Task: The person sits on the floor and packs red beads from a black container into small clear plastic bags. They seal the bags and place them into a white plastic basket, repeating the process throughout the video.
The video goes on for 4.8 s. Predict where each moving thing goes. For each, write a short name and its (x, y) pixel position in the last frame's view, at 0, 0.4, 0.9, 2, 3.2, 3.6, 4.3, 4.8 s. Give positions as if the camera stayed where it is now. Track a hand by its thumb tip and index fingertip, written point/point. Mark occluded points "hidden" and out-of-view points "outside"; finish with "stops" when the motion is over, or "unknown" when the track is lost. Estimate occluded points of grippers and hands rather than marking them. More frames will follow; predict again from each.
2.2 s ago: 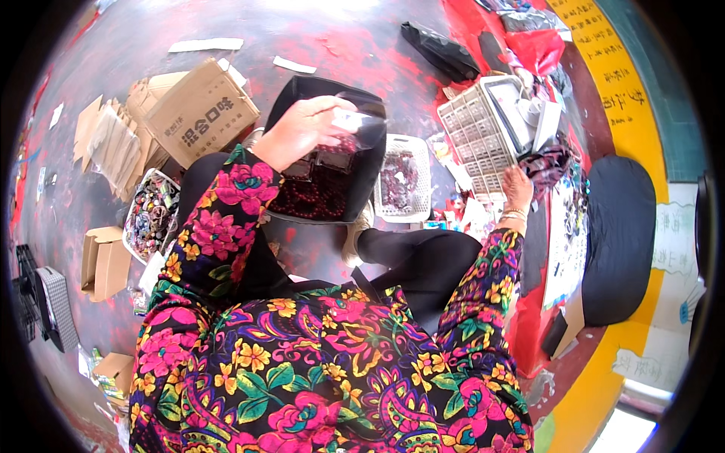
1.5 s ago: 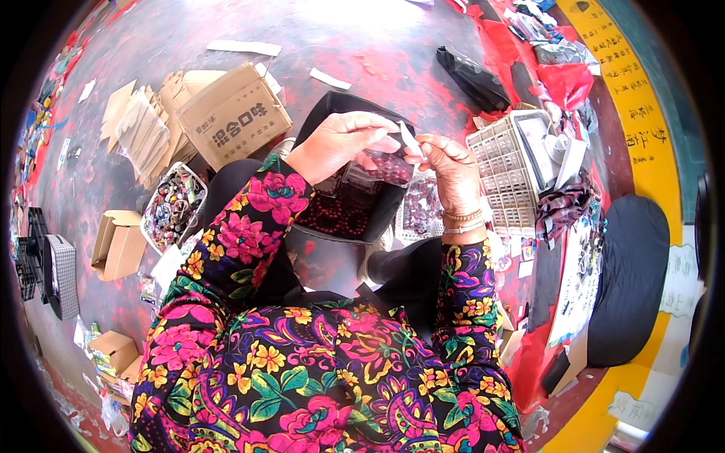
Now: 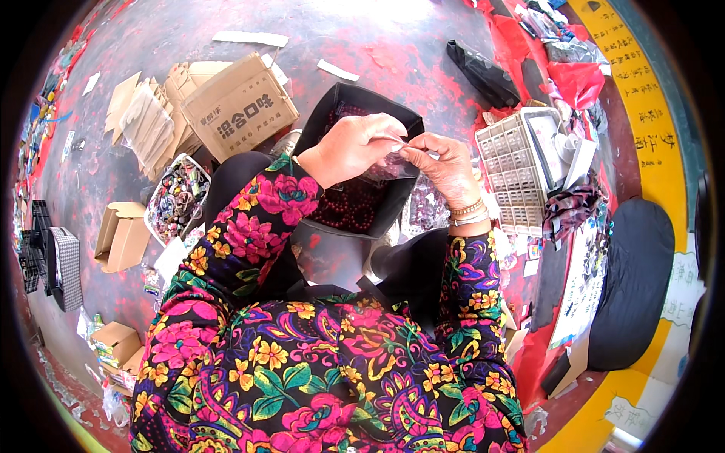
clear plastic bag containing a red bead bracelet: (389, 165) (388, 163) (384, 152) (390, 87) (401, 146) (397, 126) (377, 146) (373, 173)
left hand: (396, 142)/(404, 133) (391, 139)/(394, 142) (382, 123)/(390, 127) (381, 106)/(398, 101) (374, 115)/(377, 123) (376, 105)/(393, 115) (356, 92)/(364, 107) (380, 126)/(377, 134)
right hand: (405, 154)/(407, 151) (414, 156)/(416, 153) (438, 146)/(433, 143) (425, 123)/(416, 110) (469, 137)/(461, 134) (480, 130)/(469, 123) (444, 135)/(414, 126) (390, 179)/(375, 165)

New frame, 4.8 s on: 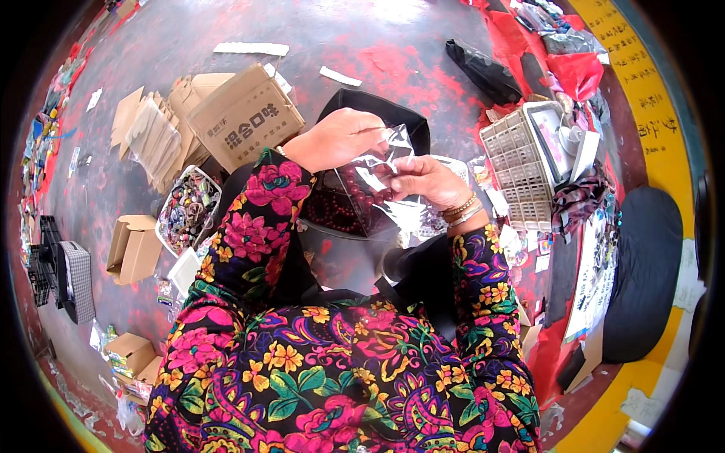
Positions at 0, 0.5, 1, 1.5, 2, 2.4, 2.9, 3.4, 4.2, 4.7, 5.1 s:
clear plastic bag containing a red bead bracelet: (378, 176) (402, 138) (410, 145) (406, 154) (399, 130) (438, 116) (485, 212) (438, 192) (438, 192) hidden hidden
left hand: (383, 130)/(381, 137) (392, 126)/(401, 125) (395, 126)/(405, 128) (390, 113)/(407, 125) (393, 127)/(402, 129) (391, 126)/(398, 125) (390, 142)/(396, 147) (388, 155)/(391, 159) (333, 89)/(343, 103) (171, 215)/(175, 212) (207, 287)/(206, 296)
right hand: (396, 180)/(381, 168) (449, 120)/(424, 113) (464, 119)/(435, 108) (467, 119)/(438, 111) (430, 130)/(420, 121) (458, 128)/(453, 124) (485, 224)/(484, 225) (466, 221)/(464, 219) (428, 125)/(420, 121) (366, 170)/(361, 170) (369, 176)/(364, 177)

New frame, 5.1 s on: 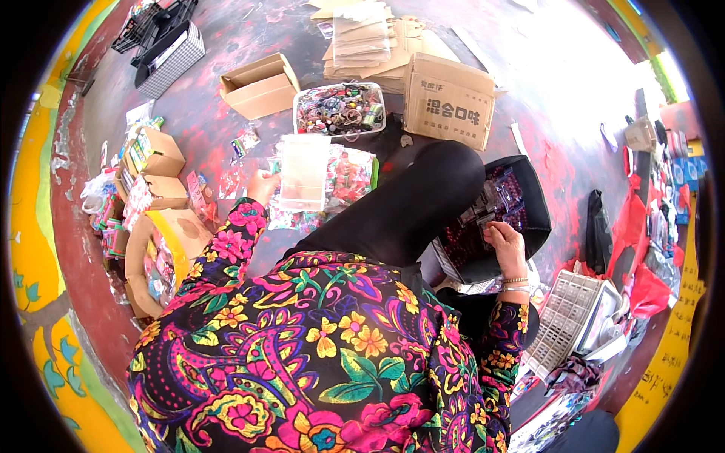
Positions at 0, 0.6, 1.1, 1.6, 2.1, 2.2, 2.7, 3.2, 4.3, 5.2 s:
stack of clear plastic bags: (304, 172) (302, 170) (311, 149) (369, 130) (437, 187) (438, 190) (425, 189) (382, 163) (303, 175) (324, 151)
clear self-seal plastic bag: hidden hidden hidden hidden hidden hidden (446, 183) (473, 164) (468, 206) (514, 215)
left hand: (281, 174)/(271, 179) (302, 183)/(291, 175) (302, 153)/(301, 135) (330, 147)/(347, 131) (389, 209)/(408, 176) (392, 211)/(411, 177) (392, 180)/(401, 179) (358, 151)/(374, 155) (289, 177)/(282, 174) (461, 129)/(467, 120)
right hand: (492, 228)/(487, 225) (491, 225)/(486, 222) (507, 241)/(497, 219) outside (482, 193)/(473, 191) (477, 193)/(470, 194) (472, 193)/(462, 188) (507, 192)/(494, 187) (512, 217)/(500, 213) (557, 231)/(550, 218)

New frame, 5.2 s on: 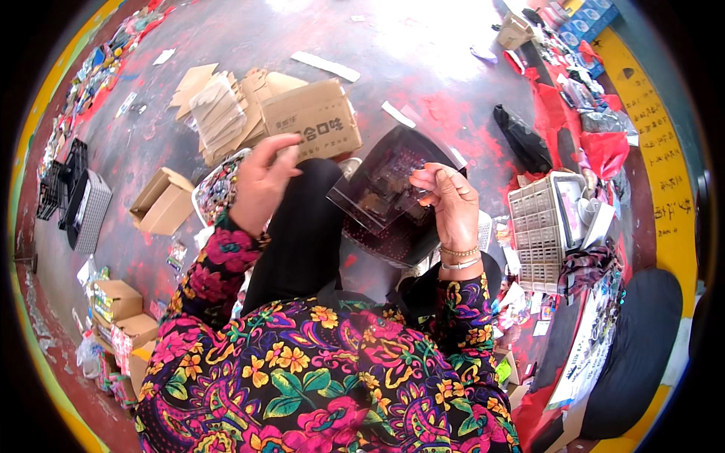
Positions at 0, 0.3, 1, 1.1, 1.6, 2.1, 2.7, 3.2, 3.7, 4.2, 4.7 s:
clear self-seal plastic bag: (391, 187) (426, 158) (440, 189) (439, 191) (418, 200) (421, 196) (421, 195) (421, 196) (423, 187) (424, 188) (418, 129)
left hand: (291, 153)/(296, 140) (430, 118)/(436, 115) (443, 164)/(442, 180) (440, 166)/(440, 179) (428, 176)/(433, 179) (422, 184)/(433, 184) (432, 179)/(432, 180) (429, 183)/(429, 184) (432, 176)/(433, 176) (427, 175)/(434, 174) (428, 164)/(449, 157)
right hand: (442, 172)/(427, 165) (471, 163)/(457, 156) (457, 185)/(452, 183) (458, 184)/(454, 181) (451, 192)/(447, 186) (441, 197)/(444, 196) (441, 191)/(441, 188) (445, 189)/(443, 188) (441, 189)/(441, 185) (445, 185)/(445, 182) (475, 173)/(459, 167)

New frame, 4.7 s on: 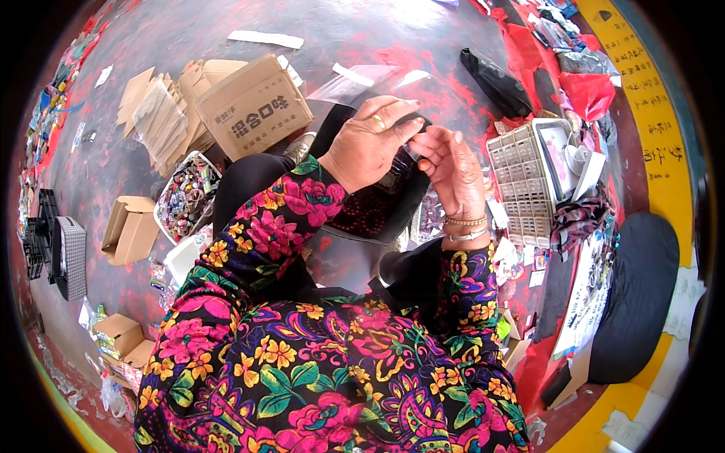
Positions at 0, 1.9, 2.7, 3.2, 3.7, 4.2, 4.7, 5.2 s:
clear self-seal plastic bag: (379, 96) (417, 163) (407, 164) (401, 168) (400, 165) (391, 155) (362, 130) (389, 126)
left hand: (396, 134)/(420, 122) (413, 155)/(420, 159) (400, 152)/(410, 154) (393, 153)/(398, 149) (389, 148)/(397, 142) (375, 137)/(382, 134) (357, 102)/(358, 97) (364, 116)/(367, 110)
right hand: (453, 136)/(433, 131) (430, 158)/(429, 164) (413, 155)/(420, 162) (410, 158)/(420, 162) (419, 150)/(424, 147) (439, 140)/(433, 139) (360, 222)/(361, 213) (348, 235)/(348, 218)

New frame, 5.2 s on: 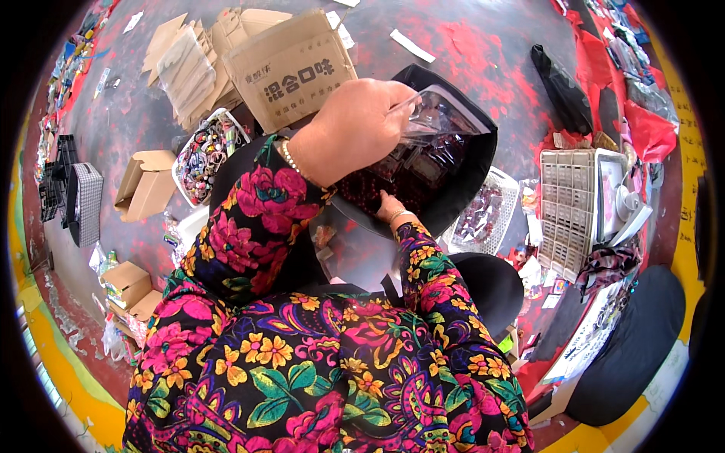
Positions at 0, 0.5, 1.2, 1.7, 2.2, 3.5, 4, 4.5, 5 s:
clear self-seal plastic bag: (433, 122) (408, 125) (426, 170) (432, 171) (435, 157) (463, 164) (461, 150) (464, 139) (448, 155)
red bead bracelet: (379, 187) (394, 189) (469, 165) (452, 172) (436, 166) (471, 170) (451, 164) (451, 155) (446, 160)
left hand: (406, 107)/(412, 99) (402, 95)/(405, 94) (427, 150)/(430, 147) (443, 159)/(439, 158) (450, 126)/(459, 135) (451, 103)/(461, 126) (449, 109)/(464, 105) (444, 94)/(465, 103) (460, 128)/(475, 131)
right hand: (378, 211)/(381, 194) (405, 190)/(404, 182) (487, 178)/(486, 158) (469, 176)/(470, 159) (515, 160)/(529, 138) (512, 153)/(511, 152) (510, 145)/(493, 148) (516, 145)/(500, 139) (472, 142)/(477, 132)

